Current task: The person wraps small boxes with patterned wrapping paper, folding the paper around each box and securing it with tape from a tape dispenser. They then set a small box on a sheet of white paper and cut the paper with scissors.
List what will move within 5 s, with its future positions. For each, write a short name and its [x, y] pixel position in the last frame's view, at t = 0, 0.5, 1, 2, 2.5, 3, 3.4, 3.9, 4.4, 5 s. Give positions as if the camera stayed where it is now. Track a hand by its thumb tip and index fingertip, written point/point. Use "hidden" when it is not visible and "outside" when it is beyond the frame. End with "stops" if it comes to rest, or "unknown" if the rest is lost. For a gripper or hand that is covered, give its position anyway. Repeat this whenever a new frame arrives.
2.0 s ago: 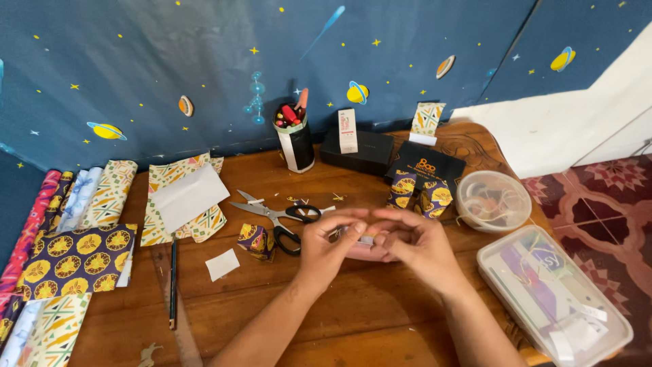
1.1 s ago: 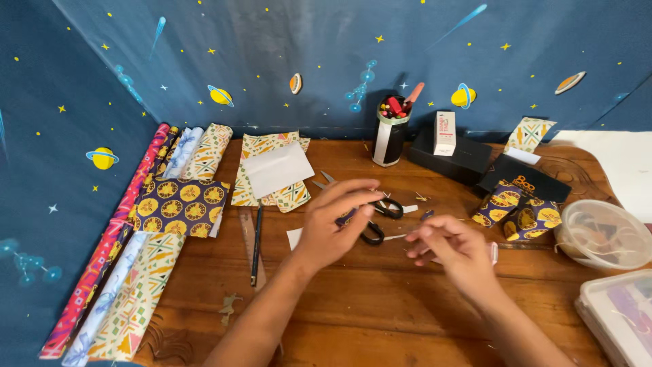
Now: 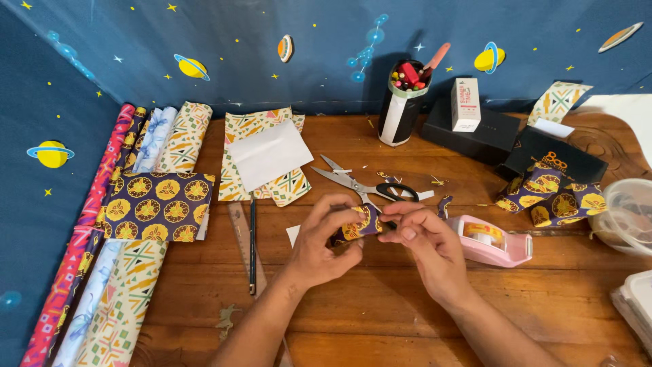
small box wrapped in purple and gold paper: [360, 223] [365, 242] [364, 262] [365, 262] [366, 260] [367, 260] [368, 259] [366, 260] [366, 259] [362, 252]
piece of clear tape: [380, 219] [388, 248] [383, 269] hidden hidden hidden hidden hidden hidden hidden
left hand: [359, 241]/[362, 215] [370, 262]/[375, 249] [367, 281]/[371, 270] [368, 287]/[372, 272] [375, 286]/[374, 268] [371, 285]/[375, 269] [370, 283]/[376, 269] [375, 285]/[377, 271] [372, 280]/[376, 270] [359, 270]/[365, 258]
right hand: [408, 228]/[400, 230] [403, 263]/[399, 262] [390, 286]/[393, 284] [392, 285]/[393, 282] [391, 281]/[392, 278] [390, 280]/[391, 275] [390, 279]/[393, 275] [389, 279]/[395, 272] [386, 278]/[397, 260] [389, 282]/[402, 220]

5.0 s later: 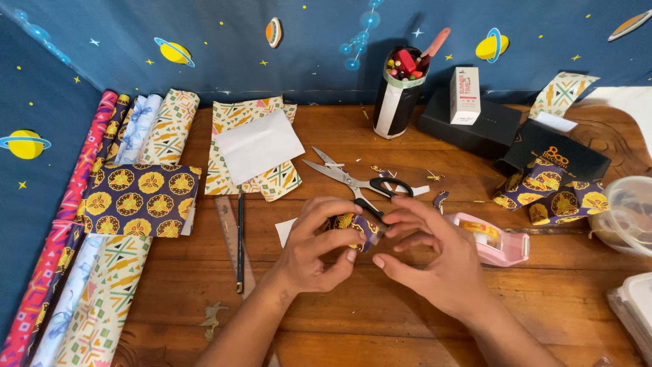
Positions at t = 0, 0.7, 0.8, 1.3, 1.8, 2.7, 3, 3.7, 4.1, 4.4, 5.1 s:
small box wrapped in purple and gold paper: [354, 230] [374, 237] [377, 239] [364, 250] [373, 257] [375, 241] [377, 246] [378, 272] [380, 279] [380, 279] [377, 270]
left hand: [351, 249]/[357, 237] [362, 256]/[372, 243] [361, 252]/[370, 241] [351, 225]/[371, 223] [380, 245]/[379, 220] [381, 260]/[373, 250] [381, 260]/[378, 249] [376, 255]/[380, 244] [377, 255]/[382, 238] [378, 255]/[384, 237] [383, 268]/[373, 225]
right hand: [381, 261]/[395, 199] [376, 261]/[390, 216] [372, 269]/[390, 218] [382, 255]/[383, 233] [394, 243]/[391, 224] [389, 261]/[394, 249] [392, 262]/[395, 252] [391, 260]/[393, 244] [394, 255]/[395, 240] [396, 255]/[397, 243] [397, 258]/[398, 236]

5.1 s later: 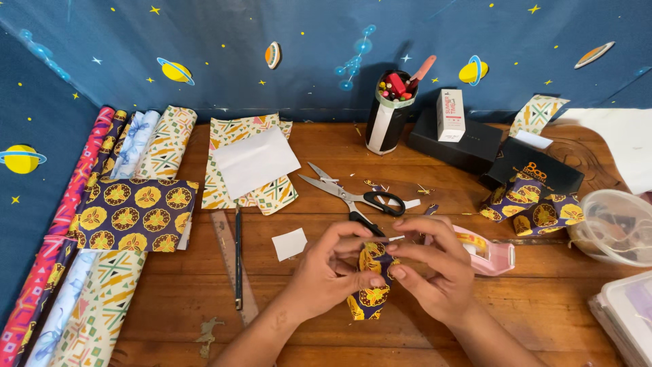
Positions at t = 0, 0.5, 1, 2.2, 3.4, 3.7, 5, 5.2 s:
small box wrapped in purple and gold paper: [372, 280] [369, 278] [369, 258] [325, 237] [322, 215] [324, 223] [316, 211] [308, 205]
black-handled scissors: [349, 198] [349, 198] [349, 198] [350, 195] [367, 237] [351, 236] [353, 239] [357, 242]
left hand: [378, 278]/[367, 237] [359, 265]/[361, 246] [357, 255]/[362, 244] [315, 201]/[330, 199] [316, 212]/[309, 195] [316, 215]/[310, 196] [322, 219]/[316, 203] [318, 217]/[311, 202]
right hand: [390, 268]/[392, 248] [390, 282]/[398, 220] [365, 289]/[375, 225] [373, 230]/[370, 201] [370, 289]/[374, 227] [359, 293]/[364, 236] [356, 282]/[367, 235] [357, 276]/[367, 238]

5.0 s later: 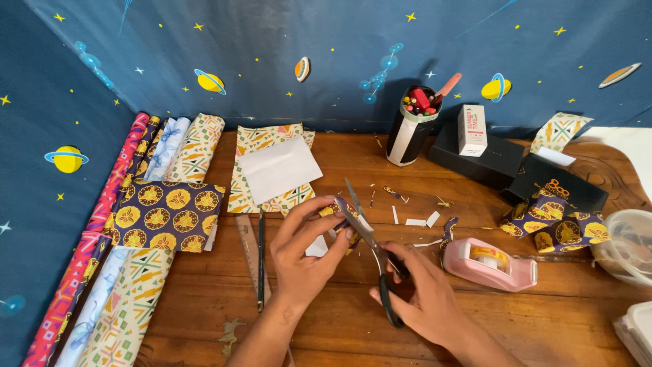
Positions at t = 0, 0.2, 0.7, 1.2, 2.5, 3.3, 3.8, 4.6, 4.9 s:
small box wrapped in purple and gold paper: [341, 220] [334, 214] [354, 238] [358, 239] [356, 276] [354, 267] [358, 279] stops
left hand: [347, 228]/[342, 213] [343, 226]/[338, 211] [346, 232]/[338, 210] [355, 240]/[345, 216] [345, 257]/[353, 260] [362, 243]/[375, 241] [362, 246]/[370, 228] [497, 294]/[518, 270] [477, 292]/[500, 259]
right hand: [376, 292]/[387, 246] [377, 287]/[388, 249] [373, 295]/[386, 247] [373, 292]/[389, 246] [362, 312]/[356, 268] [365, 288]/[369, 257] [371, 289]/[374, 247] [518, 264]/[509, 254] [503, 268]/[501, 267]

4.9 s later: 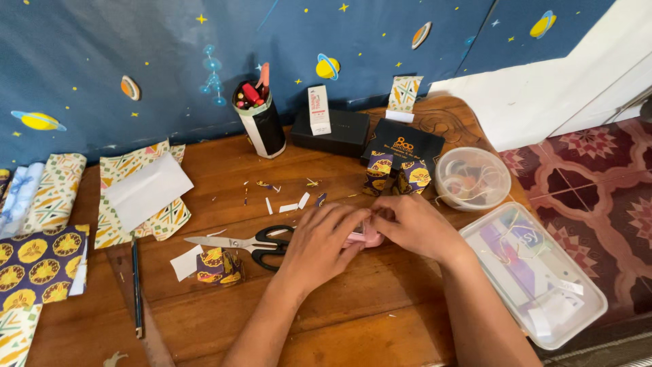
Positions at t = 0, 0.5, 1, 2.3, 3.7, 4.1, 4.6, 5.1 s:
piece of clear tape: hidden hidden hidden [375, 225] [320, 242] [263, 239] [243, 243] [255, 245]
left hand: [357, 247]/[364, 212] [353, 252]/[355, 217] [352, 253]/[358, 225] [352, 253]/[367, 224] [306, 237]/[310, 232] [240, 254]/[250, 241] [214, 252]/[219, 237] [240, 248]/[240, 245]
right hand: [373, 219]/[376, 219] [362, 221]/[368, 223] [377, 213]/[377, 226] [384, 229]/[389, 227] [334, 247]/[325, 225] [282, 239]/[278, 233] [275, 243]/[272, 239] [275, 246]/[269, 218]

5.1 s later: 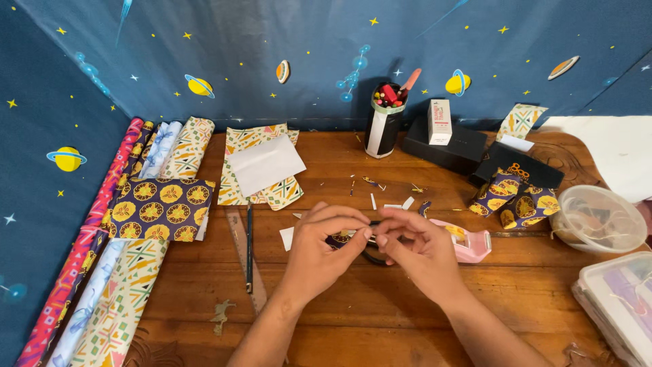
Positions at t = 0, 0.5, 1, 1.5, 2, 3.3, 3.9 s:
small box wrapped in purple and gold paper: [339, 241] [339, 241] [348, 249] [358, 237] [353, 236] [360, 243] [364, 249]
piece of clear tape: [372, 234] [390, 230] [372, 238] [378, 239] [373, 239] [378, 248] [379, 253]
left hand: [368, 233]/[367, 230] [358, 220]/[358, 207] [336, 268]/[359, 232] [353, 253]/[359, 222] [348, 252]/[356, 221] [356, 259]/[365, 228] [359, 263]/[369, 236]
right hand: [384, 240]/[381, 213] [409, 224]/[400, 221] [390, 238]/[383, 234] [394, 240]/[390, 232] [389, 245]/[388, 214] [389, 250]/[396, 216] [388, 254]/[400, 236]

